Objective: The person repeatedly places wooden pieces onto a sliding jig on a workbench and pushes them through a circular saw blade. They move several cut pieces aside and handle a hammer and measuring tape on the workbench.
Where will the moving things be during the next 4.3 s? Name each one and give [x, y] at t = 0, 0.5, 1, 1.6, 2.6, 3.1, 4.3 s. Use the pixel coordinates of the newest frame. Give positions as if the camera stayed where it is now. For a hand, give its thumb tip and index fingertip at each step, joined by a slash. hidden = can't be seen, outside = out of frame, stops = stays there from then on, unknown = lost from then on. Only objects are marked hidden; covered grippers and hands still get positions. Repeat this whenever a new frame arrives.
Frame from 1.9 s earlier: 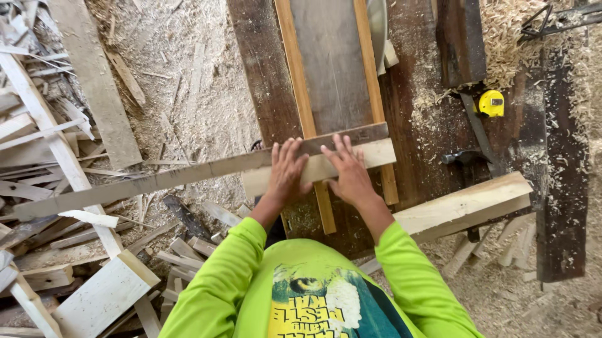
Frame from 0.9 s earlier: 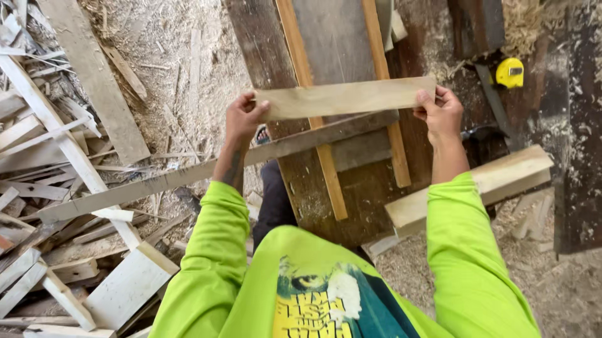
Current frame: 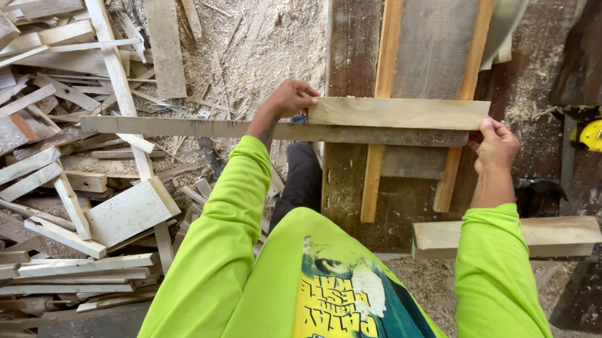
sliding wooden saw jig with long fence: [428, 80] [428, 80] [471, 39] [450, 17] outside [441, 60] [445, 104]
pale wooden plank: [399, 114] [387, 116] [400, 86] [393, 60] [391, 44] [392, 117] [427, 313]
pale wooden plank with darker grain: [513, 232] [513, 232] [513, 232] [513, 232] [513, 232] [513, 232] [507, 221]
left hand: [316, 101]/[317, 97] [381, 153]/[402, 119] [386, 126]/[404, 91] [384, 99]/[404, 64] [385, 85]/[406, 47] [388, 135]/[377, 104] [433, 233]/[451, 205]
right hand: [485, 120]/[481, 118] [474, 123]/[482, 120] [400, 125]/[418, 94] [396, 98]/[414, 65] [397, 83]/[415, 49] [395, 154]/[413, 126] [421, 331]/outside

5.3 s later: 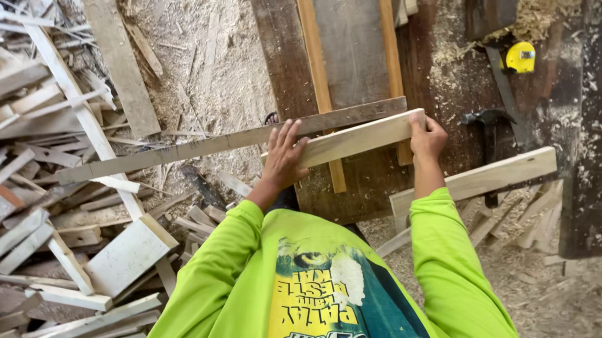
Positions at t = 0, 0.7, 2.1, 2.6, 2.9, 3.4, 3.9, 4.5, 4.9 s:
sliding wooden saw jig with long fence: [353, 61] [339, 23] outside outside outside outside outside [339, 20] [321, 38]
pale wooden plank with darker grain: [343, 142] [337, 98] [324, 72] [316, 52] [314, 44] [312, 42] [309, 35] [329, 120] [332, 174]
left hand: [305, 168]/[305, 140] [296, 124]/[299, 92] [303, 96]/[301, 69] [298, 73]/[298, 45] [299, 66]/[297, 39] [298, 62]/[294, 37] [297, 56]/[294, 30] [310, 139]/[303, 115] [288, 201]/[281, 168]
right hand: [413, 115]/[418, 116] [337, 124]/[344, 89] [317, 84]/[330, 61] [314, 64]/[325, 37] [309, 54]/[323, 30] [315, 55]/[321, 27] [315, 51]/[321, 21] [331, 123]/[331, 108] [297, 228]/[311, 215]

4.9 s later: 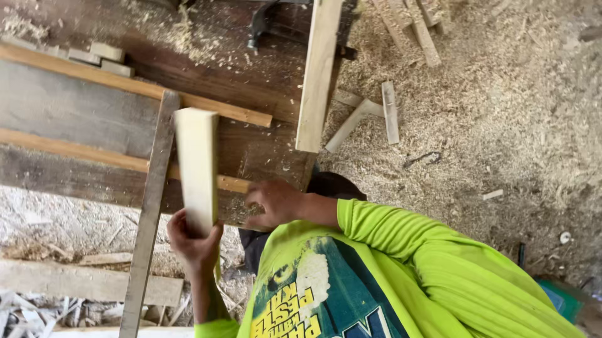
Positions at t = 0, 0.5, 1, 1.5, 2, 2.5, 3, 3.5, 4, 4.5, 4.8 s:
sliding wooden saw jig with long fence: [80, 113] [80, 113] [80, 113] [80, 113] [80, 113] [80, 113] [70, 95] [61, 92] [63, 90] [56, 85] [82, 95]
pale wooden plank with darker grain: [198, 178] [157, 196] [137, 120] [172, 122] [167, 128] [162, 137] [138, 127] [121, 123] [112, 123] [104, 120] [148, 135]
left hand: [217, 222]/[185, 212] [62, 246]/[63, 227] [113, 194]/[108, 193] [156, 187]/[160, 199] [149, 194]/[157, 197] [192, 148]/[154, 123] [172, 139]/[140, 114] [151, 131]/[119, 108] [145, 127]/[113, 104] [138, 124]/[106, 101] [173, 141]/[138, 121]
right hand: [244, 228]/[249, 207] [252, 171]/[249, 159] [168, 43]/[164, 35] [192, 47]/[190, 42] [190, 60]/[190, 58] [184, 65]/[184, 59] [162, 118]/[181, 133] [147, 110]/[166, 123] [137, 106]/[155, 119] [133, 102]/[150, 115] [177, 118]/[194, 131]

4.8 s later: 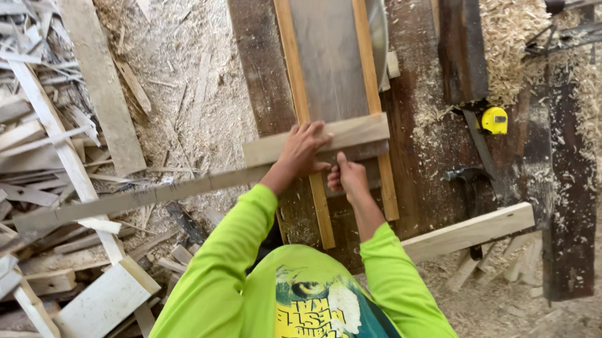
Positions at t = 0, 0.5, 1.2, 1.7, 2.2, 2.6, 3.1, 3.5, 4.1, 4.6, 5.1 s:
sliding wooden saw jig with long fence: [334, 89] [357, 136] [357, 136] [357, 136] [357, 136] [357, 136] [337, 130] [336, 123] [338, 85] [334, 66] [329, 58]
pale wooden plank with darker grain: [316, 140] [349, 198] [441, 335] hidden hidden hidden hidden hidden hidden hidden hidden
pale wooden plank with small dark holes: [451, 238] [451, 238] [455, 221] [434, 232] [351, 208] [341, 199] [334, 181] [333, 176] [323, 141] [319, 120] [313, 113]
left hand: [326, 167]/[328, 133] [330, 206]/[312, 182] [399, 267]/[404, 230] [378, 255]/[374, 225] [315, 232]/[308, 209] [315, 229]/[311, 196] [316, 202]/[319, 171] [316, 198]/[317, 166] [311, 162]/[312, 130] [308, 139]/[308, 108] [308, 132]/[307, 99]
right hand: [340, 154]/[336, 171] [361, 245]/[390, 220] outside [464, 307]/[471, 298] [370, 219]/[388, 190] [349, 218]/[344, 192] [342, 199]/[335, 173] [338, 195]/[332, 167] [335, 156]/[328, 128] [331, 133]/[324, 107] [329, 126]/[322, 98]

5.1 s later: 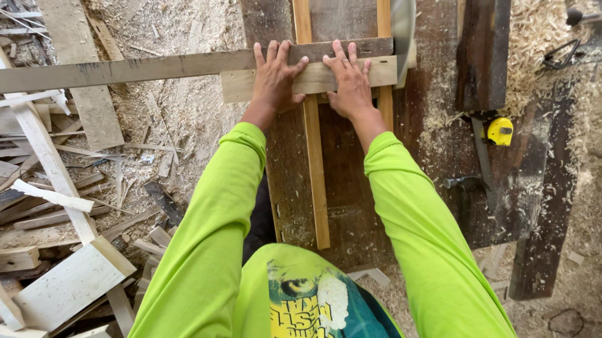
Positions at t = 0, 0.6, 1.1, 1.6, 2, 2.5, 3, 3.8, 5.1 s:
sliding wooden saw jig with long fence: [342, 11] [353, 77] [358, 112] [358, 112] [358, 112] [358, 112] [358, 112] [358, 56] [350, 39]
pale wooden plank with small dark holes: [309, 79] [321, 171] [311, 169] [344, 153] [355, 140] [343, 141] [336, 147] [331, 94] [322, 95]
left hand: [303, 100]/[306, 61] [310, 189]/[315, 158] [322, 211]/[291, 180] [255, 142]/[249, 126] [278, 142]/[279, 131] [267, 145]/[265, 136] [332, 185]/[344, 149] [331, 133]/[341, 91] [329, 135]/[335, 93]
right hand: [329, 96]/[324, 62] [336, 182]/[334, 158] [302, 280]/[320, 230] [434, 167]/[439, 160] [426, 138]/[428, 134] [419, 136]/[418, 134] [405, 150]/[416, 144] [341, 129]/[351, 94] [336, 132]/[347, 97]

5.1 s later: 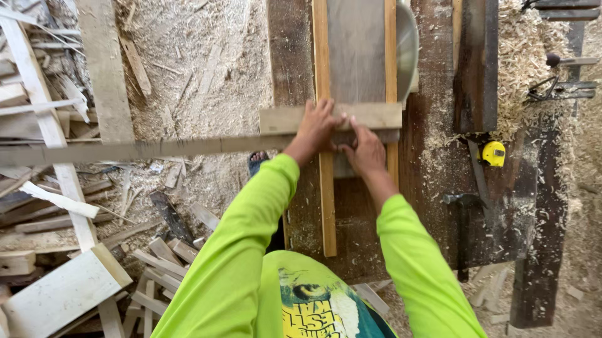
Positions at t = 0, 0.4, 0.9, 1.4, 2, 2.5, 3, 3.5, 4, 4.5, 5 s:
sliding wooden saw jig with long fence: [357, 75] [359, 106] [362, 111] stops
pale wooden plank with small dark holes: [331, 118] [338, 169] [371, 200] outside outside outside outside outside outside [537, 158] outside
left hand: [336, 154]/[343, 118] [321, 175]/[297, 167] [343, 187]/[320, 157] [242, 151]/[225, 127] [216, 153]/[202, 141] [222, 152]/[209, 139] [228, 150]/[216, 138] [227, 153]/[216, 142] [230, 164]/[218, 151] [222, 156]/[209, 144] [277, 229]/[274, 210]
right hand: [342, 151]/[353, 121] [346, 204]/[360, 174] [400, 235]/[414, 184] [519, 27]/outside [498, 11]/outside [503, 4]/outside unknown

